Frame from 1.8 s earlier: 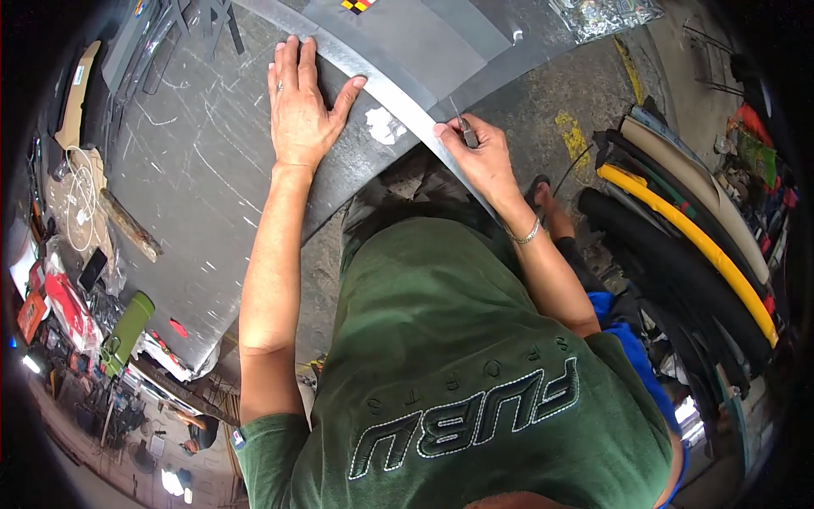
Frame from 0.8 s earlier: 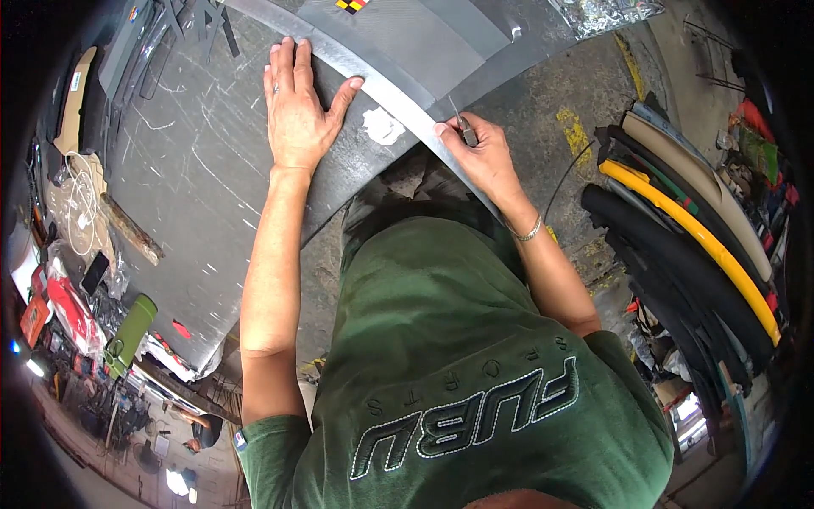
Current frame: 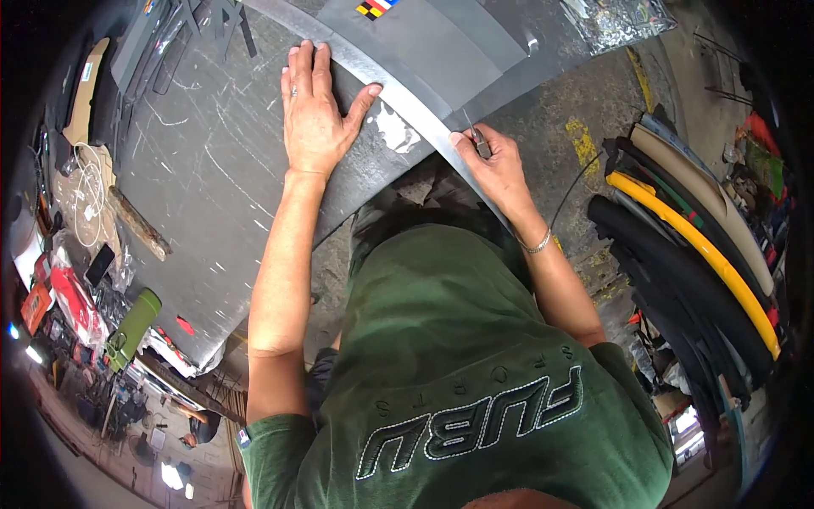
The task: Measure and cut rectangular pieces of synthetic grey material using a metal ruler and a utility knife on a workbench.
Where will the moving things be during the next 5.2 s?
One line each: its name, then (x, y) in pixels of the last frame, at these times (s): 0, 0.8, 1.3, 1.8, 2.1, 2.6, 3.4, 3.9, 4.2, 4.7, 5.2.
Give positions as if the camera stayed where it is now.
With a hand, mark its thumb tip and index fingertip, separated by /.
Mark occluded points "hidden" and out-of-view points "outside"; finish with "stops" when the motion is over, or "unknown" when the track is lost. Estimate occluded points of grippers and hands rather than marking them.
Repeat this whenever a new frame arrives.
long metal ruler: (410, 107) (396, 95) (401, 96) (401, 97) (397, 96) (398, 94) (404, 102) stops
utility knife: (480, 141) (484, 145) (488, 148) (488, 150) (488, 149) (485, 144) (470, 130) (469, 130) (470, 129) (470, 128) (478, 128)
right hand: (456, 136)/(470, 146) (459, 140)/(471, 150) (462, 143)/(472, 152) (462, 144)/(472, 153) (462, 143)/(471, 152) (461, 140)/(471, 149) (450, 129)/(460, 131) (451, 128)/(459, 132) (451, 127)/(458, 129) (451, 128)/(458, 131) (461, 127)/(466, 127)

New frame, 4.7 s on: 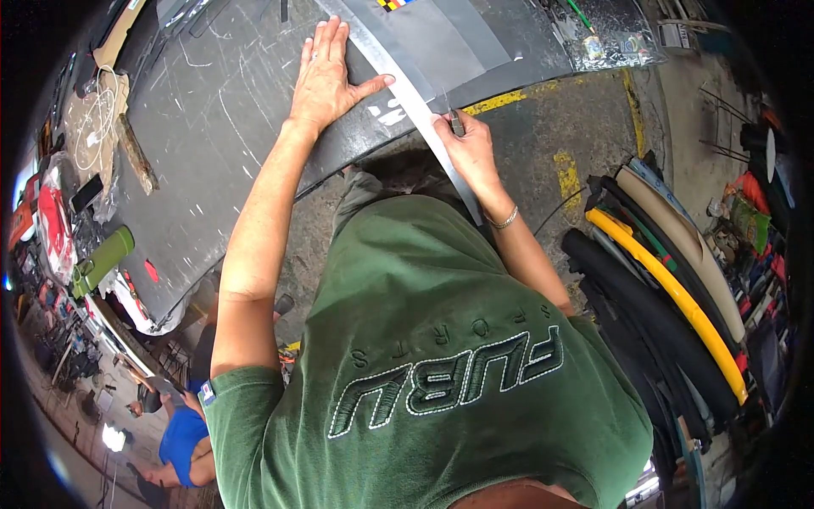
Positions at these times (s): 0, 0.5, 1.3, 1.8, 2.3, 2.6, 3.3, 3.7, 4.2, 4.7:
utility knife: (455, 122) (463, 122) (522, 214) (521, 206) (541, 187) (548, 183) (550, 175) (460, 107) (445, 107) (444, 107)
right hand: (439, 118)/(445, 124) (447, 117)/(452, 122) (516, 216)/(526, 214) (515, 214)/(518, 213) (537, 192)/(538, 193) (543, 189)/(545, 191) (544, 180)/(546, 182) (448, 110)/(453, 120) (430, 111)/(442, 118) (428, 112)/(441, 116)

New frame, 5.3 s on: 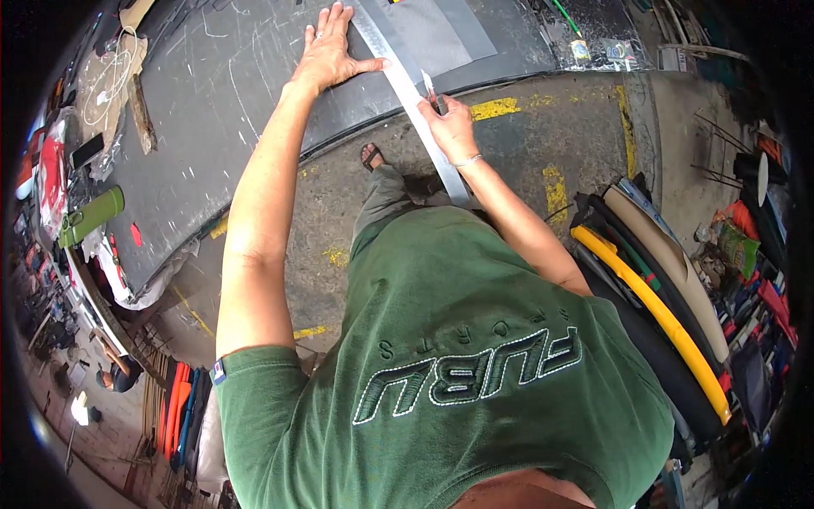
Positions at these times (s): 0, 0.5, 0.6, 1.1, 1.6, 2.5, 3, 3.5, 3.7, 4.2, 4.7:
long metal ruler: (396, 74) (395, 75) (396, 74) (396, 73) (394, 73) (394, 71) (395, 71) (402, 79) (397, 80) (408, 82) (411, 84)
utility knife: (435, 98) (435, 99) (436, 99) (438, 99) (435, 96) (435, 96) (501, 115) (387, 19) stops
right hand: (421, 101)/(431, 107) (420, 103)/(428, 105) (420, 104)/(428, 105) (418, 103)/(428, 104) (418, 101)/(426, 103) (422, 101)/(430, 106) (495, 122)/(505, 103) (403, 41)/(399, 9) (393, 38)/(385, 11) (403, 38)/(394, 12) (401, 35)/(390, 8)

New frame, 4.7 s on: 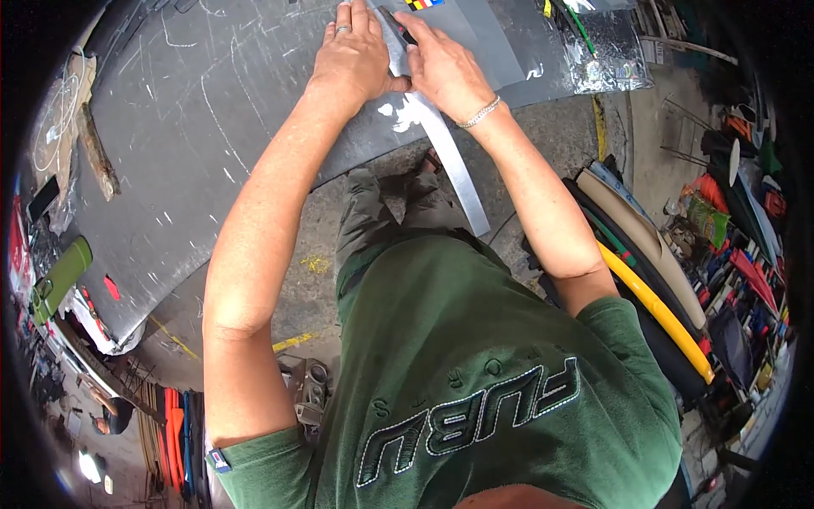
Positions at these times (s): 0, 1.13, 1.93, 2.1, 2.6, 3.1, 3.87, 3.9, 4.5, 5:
utility knife: (399, 29) (429, 96) (476, 124) (580, 128) (479, 67) (410, 63) (406, 73) (396, 76) (417, 78) (478, 85)
right hand: (418, 47)/(405, 13) (440, 120)/(424, 79) (509, 124)/(481, 79) (636, 168)/(539, 78) (445, 14)/outside outside/(384, 12) outside/(375, 13) outside/(383, 14) (379, 19)/outside outside

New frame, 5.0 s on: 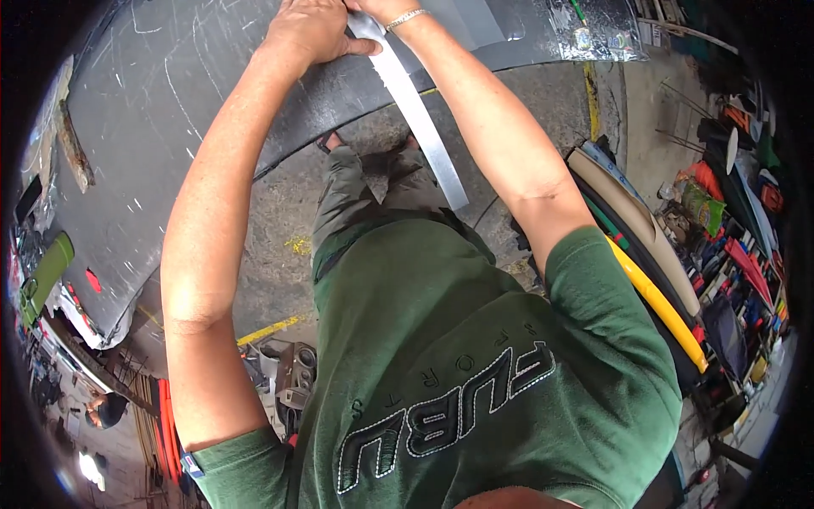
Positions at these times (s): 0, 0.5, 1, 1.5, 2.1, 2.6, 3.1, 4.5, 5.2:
long metal ruler: (389, 67) (360, 93) (340, 77) (334, 64) (538, 10) (501, 23) (406, 16) (361, 51) (362, 58)
utility knife: (441, 43) (531, 57) (497, 132) (435, 126) (558, 146) (508, 173) (461, 141) (428, 109) (426, 109)
grey sheet with flag patch: (458, 20) (458, 20) (458, 20) (458, 20) outside outside outside (425, 0) (425, 0)
left hand: (365, 41)/outside (351, 82)/(292, 5) (338, 82)/(269, 17) (326, 70)/(255, 36) (338, 20)/outside (325, 11)/outside (338, 40)/outside (348, 36)/outside (348, 33)/outside
right hand: outside (524, 56)/(526, 36) (494, 152)/(488, 131) (449, 143)/(445, 129) (542, 131)/(537, 140) (492, 153)/(487, 166) (440, 132)/(441, 145) (397, 115)/(402, 118) (393, 112)/(400, 120)

